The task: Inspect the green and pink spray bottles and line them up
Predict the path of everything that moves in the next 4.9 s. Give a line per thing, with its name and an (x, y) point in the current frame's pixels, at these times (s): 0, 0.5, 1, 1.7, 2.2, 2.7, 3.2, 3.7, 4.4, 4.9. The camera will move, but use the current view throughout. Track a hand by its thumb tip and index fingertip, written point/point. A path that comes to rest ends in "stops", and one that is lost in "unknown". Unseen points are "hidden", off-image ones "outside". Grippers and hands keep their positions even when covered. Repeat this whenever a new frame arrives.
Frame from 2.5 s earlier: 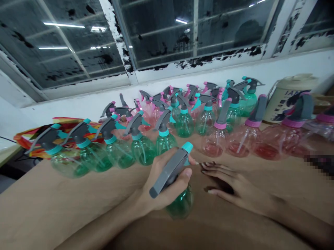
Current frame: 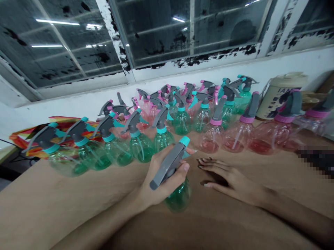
green spray bottle with teal collar: (175, 181) (175, 180) (174, 180) (174, 181) (174, 182) (174, 181) (174, 182) (173, 182) (186, 161) (189, 138)
left hand: (187, 165)/(193, 153) (186, 164)/(191, 156) (186, 166)/(191, 158) (187, 167)/(195, 155) (187, 167)/(194, 153) (186, 166)/(195, 155) (187, 166)/(191, 160) (193, 170)/(192, 149) (169, 189)/(171, 176) (177, 204)/(180, 185)

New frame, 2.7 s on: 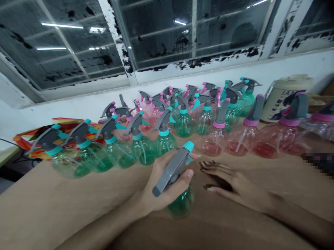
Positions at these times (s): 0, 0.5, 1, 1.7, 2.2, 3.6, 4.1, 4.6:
green spray bottle with teal collar: (178, 186) (178, 187) (178, 187) (190, 164) (192, 140) (190, 137) stops
pink spray bottle with grey trigger: (215, 135) (215, 135) (215, 135) (215, 135) (215, 135) (217, 138) (224, 159) (210, 227)
left hand: (191, 171)/(200, 159) (192, 170)/(195, 164) (197, 175)/(196, 153) (172, 193)/(174, 180) (180, 208)/(183, 189) (179, 203)/(182, 186) (178, 199)/(181, 189) (228, 230)/(217, 173)

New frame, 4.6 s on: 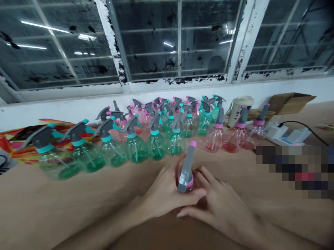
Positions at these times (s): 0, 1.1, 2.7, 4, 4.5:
pink spray bottle with grey trigger: (186, 183) (177, 162) (176, 156) stops
left hand: (199, 191)/(193, 156) (183, 162)/(187, 163) (180, 160)/(190, 147) (181, 160)/(188, 155) (180, 158)/(186, 149)
right hand: (181, 212)/(187, 183) (199, 171)/(196, 161) (202, 170)/(197, 156) (203, 170)/(197, 157) (204, 169)/(198, 153)

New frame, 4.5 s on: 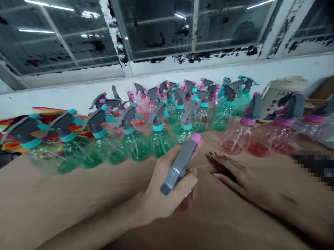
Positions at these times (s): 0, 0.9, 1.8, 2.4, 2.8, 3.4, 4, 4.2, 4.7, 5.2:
left hand: (191, 171)/(200, 158) (193, 169)/(201, 169) (191, 171)/(205, 157) (194, 169)/(203, 163) (191, 165)/(202, 155) (196, 170)/(203, 165) (190, 166)/(200, 154) (189, 166)/(198, 156) (192, 167)/(202, 153) (198, 166)/(200, 148)
right hand: (219, 175)/(213, 154) (218, 175)/(212, 154) (217, 177)/(212, 155) (217, 177)/(211, 155) (217, 178)/(212, 155) (217, 178)/(212, 155) (217, 178)/(212, 155) (217, 178)/(212, 155) (217, 177)/(211, 156) (206, 205)/(200, 170)

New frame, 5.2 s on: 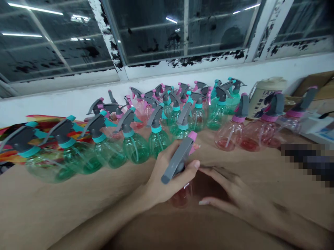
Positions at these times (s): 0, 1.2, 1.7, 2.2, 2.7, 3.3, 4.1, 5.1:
pink spray bottle with grey trigger: (180, 176) hidden (210, 131) stops
pink spray bottle with grey trigger: (232, 129) (232, 129) (232, 129) (233, 125) (237, 134) (208, 193) (193, 187) (189, 185)
left hand: (196, 162)/(197, 146) (184, 202)/(192, 187) (185, 204)/(193, 187) (184, 202)/(190, 184) (185, 202)/(191, 183) (230, 195)/(226, 161) (205, 175)/(210, 169) (198, 178)/(205, 171)

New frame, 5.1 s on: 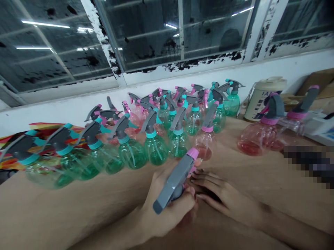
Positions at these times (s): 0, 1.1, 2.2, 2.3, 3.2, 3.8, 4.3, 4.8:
left hand: (190, 187)/(197, 180) (191, 184)/(196, 171) (190, 179)/(189, 183) (189, 179)/(187, 187) (187, 174)/(192, 175) (186, 179)/(194, 170) (186, 181)/(194, 161) unknown

